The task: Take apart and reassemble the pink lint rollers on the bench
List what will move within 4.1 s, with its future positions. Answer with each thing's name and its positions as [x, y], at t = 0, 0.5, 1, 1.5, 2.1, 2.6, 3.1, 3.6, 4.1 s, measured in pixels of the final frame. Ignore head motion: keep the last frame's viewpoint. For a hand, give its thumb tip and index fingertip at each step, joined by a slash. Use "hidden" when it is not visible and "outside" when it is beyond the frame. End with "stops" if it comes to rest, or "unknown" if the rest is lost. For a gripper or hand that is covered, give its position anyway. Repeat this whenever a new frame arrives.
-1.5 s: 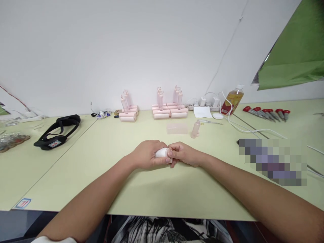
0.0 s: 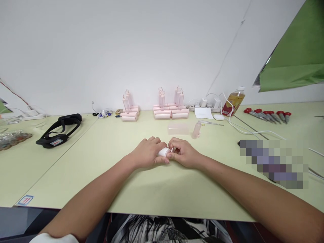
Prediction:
white lint roll: [163, 153] [162, 152] [161, 149] [161, 149] [161, 152] [161, 151] [161, 149] [156, 140] [152, 138]
pink roller head frame: [171, 153] [170, 153] [169, 149] [171, 149] [170, 152] [170, 152] [170, 150] [162, 142] [156, 143]
left hand: [172, 161]/[166, 152] [171, 162]/[165, 152] [168, 156]/[162, 148] [169, 156]/[162, 149] [169, 160]/[161, 154] [170, 160]/[161, 154] [169, 157]/[163, 150] [162, 143]/[158, 136] [154, 140]/[151, 136]
right hand: [166, 156]/[172, 155] [166, 155]/[172, 156] [166, 153]/[168, 151] [167, 155]/[170, 152] [168, 158]/[171, 156] [167, 159]/[172, 156] [166, 158]/[173, 156] [186, 129]/[186, 126] [194, 129]/[197, 133]

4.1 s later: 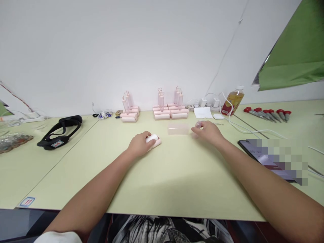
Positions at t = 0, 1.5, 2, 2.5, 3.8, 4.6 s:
translucent pink handle tube: [197, 128] [170, 152] [168, 152] [165, 149] [167, 161] [165, 144]
pink handle cap with loop: hidden hidden [195, 135] [176, 145] [175, 159] [179, 144]
left hand: [154, 140]/[151, 137] [169, 157]/[168, 154] [173, 157]/[166, 155] [170, 152]/[164, 151] [172, 166]/[165, 162] [166, 147]/[161, 140]
right hand: [194, 129]/[196, 133] [182, 129]/[185, 135] [194, 137]/[199, 139] [173, 148]/[180, 154] [173, 163]/[184, 164] [177, 140]/[184, 152]

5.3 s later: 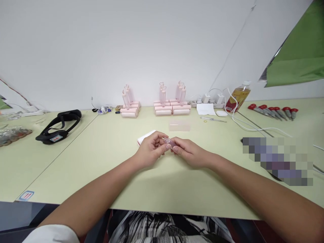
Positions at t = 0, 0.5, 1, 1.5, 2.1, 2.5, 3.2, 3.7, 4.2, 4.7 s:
white lint roll: [145, 137] [145, 137] [145, 137] [145, 137] [145, 137] [145, 137] [155, 138] [154, 139] [158, 137] [161, 140]
pink roller head frame: [152, 140] [152, 140] hidden hidden hidden hidden [158, 146] [158, 144] [161, 146] [164, 149]
translucent pink handle tube: [171, 143] [175, 149] [175, 151] [173, 150] [172, 150] [171, 147] [169, 151] [171, 150] [172, 152] [174, 153]
left hand: [171, 146]/[168, 140] [168, 146]/[171, 149] [167, 146]/[175, 148] [167, 144]/[170, 147] [169, 143]/[166, 148] [167, 140]/[167, 143] [159, 136]/[157, 139] [158, 133]/[157, 138] [164, 139]/[161, 136] [167, 141]/[164, 139]
right hand: [172, 148]/[172, 151] [172, 158]/[175, 156] [170, 160]/[169, 157] [167, 158]/[170, 155] [166, 158]/[172, 156] [164, 153]/[173, 154] [169, 156]/[172, 154] [170, 154]/[170, 154] [169, 155]/[173, 157] [170, 156]/[177, 159]

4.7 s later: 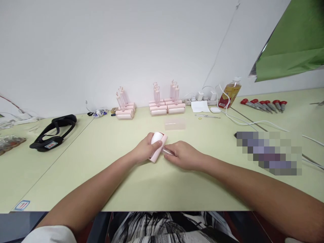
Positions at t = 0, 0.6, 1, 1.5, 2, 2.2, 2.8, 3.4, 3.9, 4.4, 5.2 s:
white lint roll: [156, 140] [157, 128] [170, 118] [165, 115] [172, 121] [173, 122] [171, 122] [165, 123] [172, 98] [170, 99] [167, 99]
pink roller head frame: [159, 148] [162, 134] [170, 126] [162, 120] [167, 126] [168, 127] [167, 127] [166, 123] [173, 94] [172, 96] [168, 96]
translucent pink handle tube: [170, 152] [175, 148] [168, 140] [156, 132] [160, 134] [160, 134] [159, 134] [167, 101] [173, 79] [172, 82] [167, 84]
pink handle cap with loop: hidden [188, 163] hidden hidden hidden hidden hidden hidden [172, 67] [171, 73] [167, 74]
translucent pink roller cover: [175, 124] [175, 124] [175, 124] [175, 125] [179, 114] [178, 115] [172, 121] [164, 124] [171, 100] [169, 100] [167, 101]
left hand: [162, 141]/[160, 139] [145, 122]/[153, 131] [173, 146]/[170, 145] [157, 136]/[157, 135] [160, 135]/[158, 142] [160, 135]/[158, 142] [160, 136]/[157, 143] [156, 130]/[164, 133] [175, 153]/[176, 151] [175, 157]/[177, 153] unknown
right hand: [167, 155]/[173, 158] [166, 143]/[170, 145] [168, 131]/[167, 137] [180, 129]/[179, 122] [186, 116]/[185, 118] [184, 118]/[182, 118] [175, 126]/[171, 121] [169, 128]/[167, 128] [171, 87]/[173, 86] [168, 86]/[173, 85] [169, 136]/[166, 132]

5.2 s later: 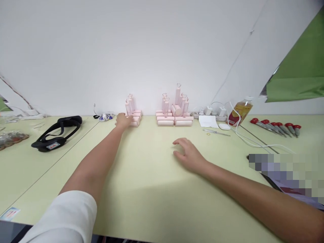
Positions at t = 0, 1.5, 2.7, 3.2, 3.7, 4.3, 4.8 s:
pink roller frame with handle: hidden [158, 134] [178, 173] [175, 171] [173, 173] stops
white lint roll: hidden [167, 135] [177, 159] [176, 152] stops
right hand: [176, 150]/[173, 145] [175, 136]/[175, 127] [178, 164]/[171, 159] [175, 155]/[171, 151] [181, 157]/[175, 148] stops

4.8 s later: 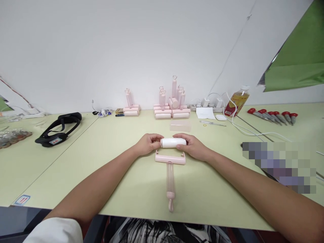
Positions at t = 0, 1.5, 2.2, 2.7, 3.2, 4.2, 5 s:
white lint roll: [174, 142] [171, 143] [169, 140] [168, 137] [200, 117] [189, 121] [188, 122]
round pink end cap: [161, 143] [159, 142] hidden hidden [161, 142] [179, 135] [170, 135]
round pink end cap: hidden [182, 144] [183, 143] [179, 142] [179, 142] [182, 134] [180, 134]
left hand: [162, 145]/[164, 140] [163, 144]/[160, 146] [161, 140]/[159, 141] [161, 138]/[158, 140] [163, 143]/[162, 142] [181, 135]/[180, 137] [173, 130]/[174, 122]
right hand: [176, 146]/[173, 138] [181, 143]/[176, 138] [186, 142]/[180, 136] [182, 142]/[178, 139] [204, 117]/[208, 112] [188, 126]/[191, 116] [186, 129]/[189, 118]

